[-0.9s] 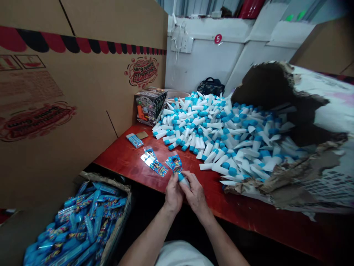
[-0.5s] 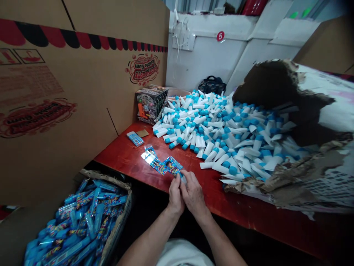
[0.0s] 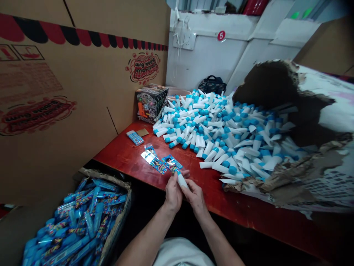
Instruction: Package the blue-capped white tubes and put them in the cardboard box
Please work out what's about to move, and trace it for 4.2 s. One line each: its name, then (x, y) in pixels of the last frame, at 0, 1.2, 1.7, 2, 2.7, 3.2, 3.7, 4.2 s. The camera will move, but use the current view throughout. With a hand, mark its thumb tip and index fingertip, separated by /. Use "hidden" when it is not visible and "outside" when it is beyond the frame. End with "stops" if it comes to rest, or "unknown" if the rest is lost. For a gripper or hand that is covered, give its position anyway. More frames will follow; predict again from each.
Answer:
white tube with blue cap: (183, 182) (179, 180) (177, 177) (173, 181) (113, 181) hidden hidden hidden
blue printed plastic sleeve: (173, 167) (173, 171) (173, 172) (170, 178) (112, 179) hidden hidden hidden
blue printed plastic sleeve: (175, 162) (175, 162) (175, 162) (175, 162) (173, 163) (177, 173) (182, 170) (181, 169)
left hand: (176, 172)/(186, 172) (177, 173)/(183, 173) (181, 178)/(186, 175) (168, 169)/(170, 169) (124, 178)/(117, 174) (173, 178)/(176, 165) (186, 175)/(185, 181) (183, 168)/(183, 172)
right hand: (182, 186)/(179, 182) (177, 183)/(177, 184) (181, 181)/(182, 189) (179, 188)/(181, 193) (177, 167)/(178, 166) (180, 173)/(183, 176) (183, 170)/(182, 172) (184, 173)/(185, 178)

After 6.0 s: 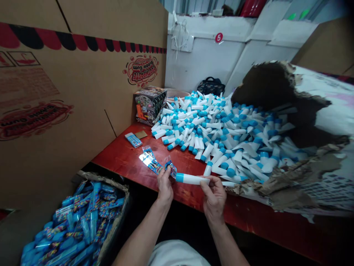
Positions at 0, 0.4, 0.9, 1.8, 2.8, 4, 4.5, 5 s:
blue printed plastic sleeve: (170, 169) (175, 172) (169, 165) (161, 173) (96, 188) hidden hidden hidden
white tube with blue cap: (192, 180) (193, 179) (183, 175) (166, 177) (98, 191) hidden hidden hidden
blue printed plastic sleeve: hidden hidden hidden hidden (155, 168) (159, 167) (167, 186) (178, 190)
left hand: (171, 166)/(169, 168) (174, 168)/(172, 169) (173, 165)/(183, 169) (165, 170)/(168, 171) (107, 197)/(98, 187) (148, 187)/(148, 179) (152, 189)/(151, 182) (152, 191)/(152, 183)
right hand: (205, 181)/(208, 179) (202, 185)/(204, 180) (190, 179)/(192, 179) (173, 184)/(177, 189) (163, 167)/(164, 168) (170, 170)/(167, 168) (178, 196)/(172, 192) (185, 195)/(184, 197)

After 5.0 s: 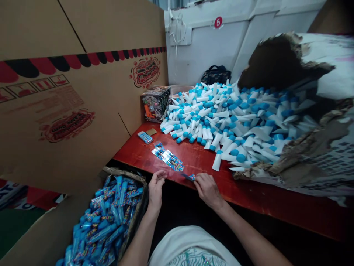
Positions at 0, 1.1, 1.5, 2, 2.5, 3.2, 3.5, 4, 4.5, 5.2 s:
blue printed plastic sleeve: (188, 177) (194, 155) stops
blue printed plastic sleeve: (175, 164) (175, 164) (183, 163) (185, 164) (187, 165) (185, 164) (184, 162) (179, 163) (183, 164) (178, 162)
left hand: (164, 178)/(164, 172) (184, 171)/(186, 167) (186, 160)/(185, 163) (183, 161)/(182, 161) (187, 160)/(187, 163) (184, 159)/(184, 164) (186, 165)/(187, 167) (177, 161)/(176, 167) (182, 162)/(182, 168) (176, 160)/(176, 164)
right hand: (196, 180)/(194, 183) (197, 160)/(195, 162) (193, 168)/(189, 161) (193, 166)/(192, 166) (192, 164)/(194, 173) (188, 163)/(187, 164) (187, 162)/(193, 169) (200, 159)/(201, 157) (190, 164)/(187, 159) (210, 163)/(205, 157)

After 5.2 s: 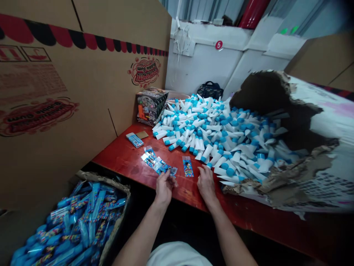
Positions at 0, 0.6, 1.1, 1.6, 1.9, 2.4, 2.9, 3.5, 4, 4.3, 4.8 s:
white tube with blue cap: (209, 168) (198, 169) (195, 181) (195, 186) (194, 187) (190, 182) (187, 178) (181, 182) (147, 182) (91, 191) hidden
blue printed plastic sleeve: (170, 172) (170, 172) (173, 171) (175, 173) (176, 172) (178, 170) (179, 169) (178, 180) (145, 179) (90, 189) hidden
left hand: (170, 171)/(169, 175) (170, 170)/(169, 172) (172, 170)/(171, 174) (176, 173)/(175, 176) (176, 173)/(176, 174) (184, 172)/(188, 173) (186, 176)/(194, 181) (178, 174)/(179, 174) (153, 181)/(150, 178) (106, 188)/(96, 186) (155, 185)/(155, 180)
right hand: (202, 176)/(197, 168) (199, 177)/(193, 165) (195, 188)/(194, 175) (198, 194)/(190, 180) (198, 193)/(190, 179) (192, 187)/(186, 176) (190, 185)/(185, 188) (181, 192)/(182, 194) (161, 189)/(159, 191) (169, 177)/(170, 177) (176, 174)/(174, 178)

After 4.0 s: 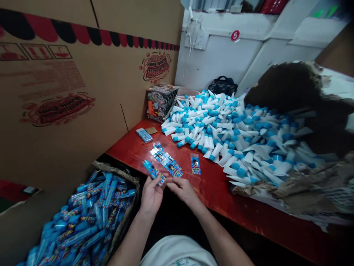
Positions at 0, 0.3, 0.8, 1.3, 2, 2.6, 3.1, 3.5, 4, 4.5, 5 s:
white tube with blue cap: (157, 175) (107, 178) hidden hidden hidden hidden hidden hidden hidden hidden hidden
blue printed plastic sleeve: (154, 172) (105, 177) hidden hidden hidden hidden hidden hidden hidden hidden hidden
blue printed plastic sleeve: (173, 167) (171, 165) (175, 166) (183, 168) (183, 170) (172, 162) (175, 166) (152, 153) (155, 156) (167, 164) (160, 164)
white tube with blue cap: hidden hidden hidden hidden hidden hidden hidden (184, 143) (175, 162) (178, 170) (176, 172)
left hand: (162, 175)/(159, 172) (118, 178)/(110, 175) (163, 178)/(163, 173) (188, 170)/(188, 171) (188, 171)/(187, 171) (177, 161)/(176, 166) (177, 164)/(178, 167) (155, 156)/(155, 161) (156, 158)/(157, 161) (165, 163)/(167, 165) (169, 165)/(172, 163)
right hand: (168, 183)/(167, 185) (177, 172)/(178, 172) (184, 169)/(182, 173) (194, 178)/(194, 167) (189, 175)/(191, 182) (193, 163)/(193, 160) (178, 165)/(180, 171) (184, 144)/(181, 142) (174, 165)/(172, 157) (181, 175)/(175, 164) (184, 177)/(182, 177)

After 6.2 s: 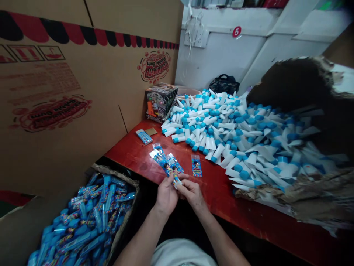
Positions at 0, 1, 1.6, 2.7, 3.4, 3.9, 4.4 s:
blue printed plastic sleeve: (170, 172) (111, 181) hidden hidden hidden hidden hidden
white tube with blue cap: (174, 178) (112, 184) hidden hidden hidden hidden hidden
blue printed plastic sleeve: (175, 164) (172, 165) (176, 165) (179, 168) (178, 170) (177, 166) (155, 156)
left hand: (175, 173)/(179, 174) (121, 181)/(115, 176) (167, 181)/(167, 175) (180, 174)/(180, 172) (178, 172)/(179, 169) (179, 171)/(179, 178) (163, 161)/(164, 166)
right hand: (177, 185)/(180, 193) (177, 173)/(179, 171) (185, 170)/(181, 171) (190, 172)/(187, 173) (183, 176)/(184, 183) (179, 177)/(185, 186) (197, 148)/(194, 147)

